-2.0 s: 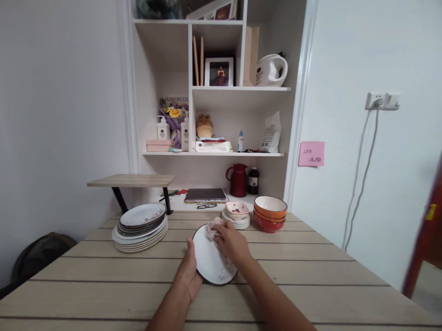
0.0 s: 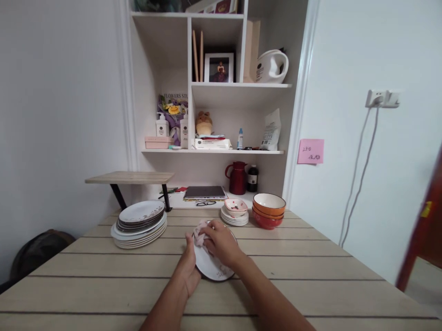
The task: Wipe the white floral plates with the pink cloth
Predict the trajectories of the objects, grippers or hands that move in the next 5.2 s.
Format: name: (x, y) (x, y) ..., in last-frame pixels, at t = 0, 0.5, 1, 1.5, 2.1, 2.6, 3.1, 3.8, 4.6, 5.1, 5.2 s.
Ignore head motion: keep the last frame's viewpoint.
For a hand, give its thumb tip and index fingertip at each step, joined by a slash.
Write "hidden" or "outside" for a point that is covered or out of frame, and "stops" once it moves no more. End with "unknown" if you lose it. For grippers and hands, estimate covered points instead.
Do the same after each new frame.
pink cloth: (201, 234) (224, 243) (200, 247) (222, 237) (202, 249) (222, 236) (202, 254) (223, 249) (216, 229) (213, 266) (209, 265)
right hand: (207, 242)/(201, 235) (230, 246)/(226, 240) (207, 257)/(200, 248) (226, 241)/(224, 234) (207, 259)/(200, 249) (226, 242)/(223, 234) (211, 265)/(203, 255) (229, 254)/(225, 245) (218, 237)/(216, 228) (215, 267)/(212, 257) (211, 269)/(208, 258)

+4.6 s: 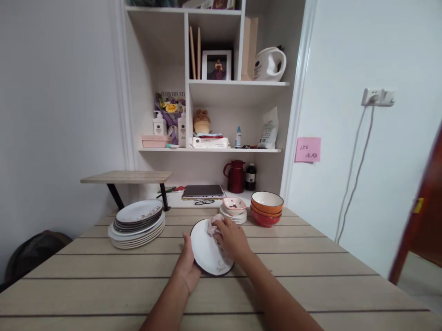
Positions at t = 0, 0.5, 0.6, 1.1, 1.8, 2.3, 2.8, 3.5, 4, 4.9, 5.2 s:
white floral plate: (212, 247) (209, 246) (209, 244) (211, 245) (210, 247) (209, 246) (211, 245) (223, 232) (219, 244) (223, 248) (221, 247)
pink cloth: (214, 227) (211, 264) (208, 263) (218, 232) (200, 239) (219, 246) (240, 230) (246, 232) (240, 233) (239, 216) (236, 219)
left hand: (189, 233)/(206, 231) (189, 233)/(206, 231) (189, 233)/(207, 230) (192, 232)/(204, 230) (191, 232)/(207, 230) (195, 233)/(199, 232) (196, 234)/(200, 234) (193, 237)/(186, 219) (227, 271)/(235, 241) (213, 240)/(216, 234) (212, 239)/(216, 233)
right hand: (217, 235)/(214, 226) (213, 266)/(211, 256) (210, 268)/(206, 256) (222, 237)/(221, 229) (204, 250)/(203, 248) (225, 255)/(225, 255) (238, 227)/(237, 218) (237, 231)/(234, 226) (235, 235)/(230, 225) (243, 209)/(239, 203) (240, 211)/(234, 209)

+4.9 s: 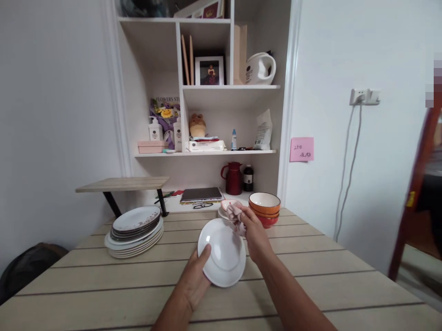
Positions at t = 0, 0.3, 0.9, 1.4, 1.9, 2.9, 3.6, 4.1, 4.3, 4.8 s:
white floral plate: (222, 253) (219, 252) (218, 251) (222, 254) (225, 255) (219, 254) (219, 252) (220, 256) (220, 252) (212, 255)
pink cloth: (236, 219) (233, 223) (226, 225) (227, 225) (199, 240) (202, 232) (223, 221) (211, 224) (224, 223) (226, 225)
left hand: (211, 245)/(214, 238) (210, 244)/(214, 237) (209, 244)/(213, 236) (214, 249)/(217, 239) (217, 250)/(215, 234) (214, 248)/(212, 234) (214, 247)/(217, 239) (213, 247)/(217, 240) (211, 246)/(216, 238) (196, 239)/(207, 233)
right hand: (240, 212)/(236, 206) (237, 214)/(232, 213) (223, 225)/(224, 222) (225, 224)/(222, 221) (199, 247)/(195, 245) (205, 241)/(197, 242) (224, 224)/(218, 220) (214, 230)/(205, 227) (224, 223)/(220, 221) (218, 232)/(222, 219)

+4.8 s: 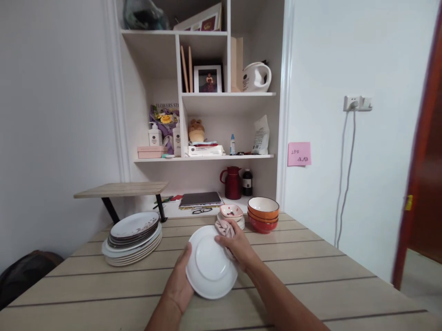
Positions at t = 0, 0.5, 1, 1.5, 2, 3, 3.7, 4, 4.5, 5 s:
white floral plate: (211, 262) (207, 245) (221, 264) (220, 268) (193, 247) (213, 240) (212, 241) (207, 255) (213, 264) (210, 264)
pink cloth: (225, 231) (229, 244) (225, 227) (207, 238) (200, 240) (230, 240) (234, 253) (232, 259) (240, 224) (206, 254)
left hand: (195, 245)/(206, 239) (205, 248)/(202, 233) (215, 260)/(217, 247) (215, 258)/(217, 245) (188, 244)/(191, 235) (215, 258)/(217, 242) (179, 242)/(174, 237) (196, 247)/(204, 242) (204, 253)/(209, 253) (203, 252)/(208, 248)
right hand: (217, 238)/(222, 225) (221, 232)/(228, 229) (225, 226)/(219, 226) (209, 244)/(200, 246) (202, 253)/(193, 252) (231, 220)/(222, 223) (225, 241)/(227, 224) (219, 247)/(218, 230) (239, 222)/(242, 216) (220, 282)/(199, 247)

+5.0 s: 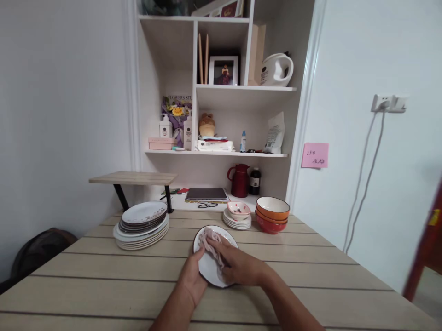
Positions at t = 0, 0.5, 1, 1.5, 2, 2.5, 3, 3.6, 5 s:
pink cloth: (213, 246) (214, 262) (219, 241) (221, 252) (214, 255) (213, 242) (218, 240) (218, 239) (223, 258)
right hand: (226, 275)/(206, 239) (215, 265)/(207, 254) (219, 236)/(219, 235) (223, 258)/(217, 241) (226, 263)/(211, 252) (222, 250)/(213, 237) (225, 243)/(217, 231) (225, 243)/(217, 231) (233, 264)/(226, 254)

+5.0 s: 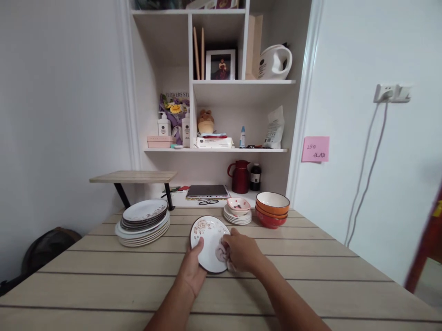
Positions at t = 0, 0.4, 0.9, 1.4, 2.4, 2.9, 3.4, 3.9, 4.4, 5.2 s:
white floral plate: (211, 245) (211, 245) (218, 247) (216, 246) (223, 251) (216, 247) (214, 246) (216, 248) stops
pink cloth: (223, 253) (209, 249) (218, 231) (211, 260) (211, 226) (213, 242) (220, 229) (218, 229) (217, 259) (230, 222)
left hand: (207, 238)/(209, 233) (199, 231)/(212, 231) (199, 232)/(216, 231) (196, 232)/(216, 231) (204, 232)/(219, 231) (206, 235)/(215, 234) (205, 239)/(210, 238) (210, 241)/(213, 237) (208, 239)/(215, 237) (210, 237)/(215, 236)
right hand: (233, 259)/(226, 249) (218, 250)/(210, 242) (220, 235)/(216, 226) (213, 271)/(205, 258) (215, 239)/(207, 233) (229, 253)/(219, 225) (241, 230)/(234, 223) (239, 228)/(233, 221) (227, 237)/(216, 226) (233, 232)/(231, 215)

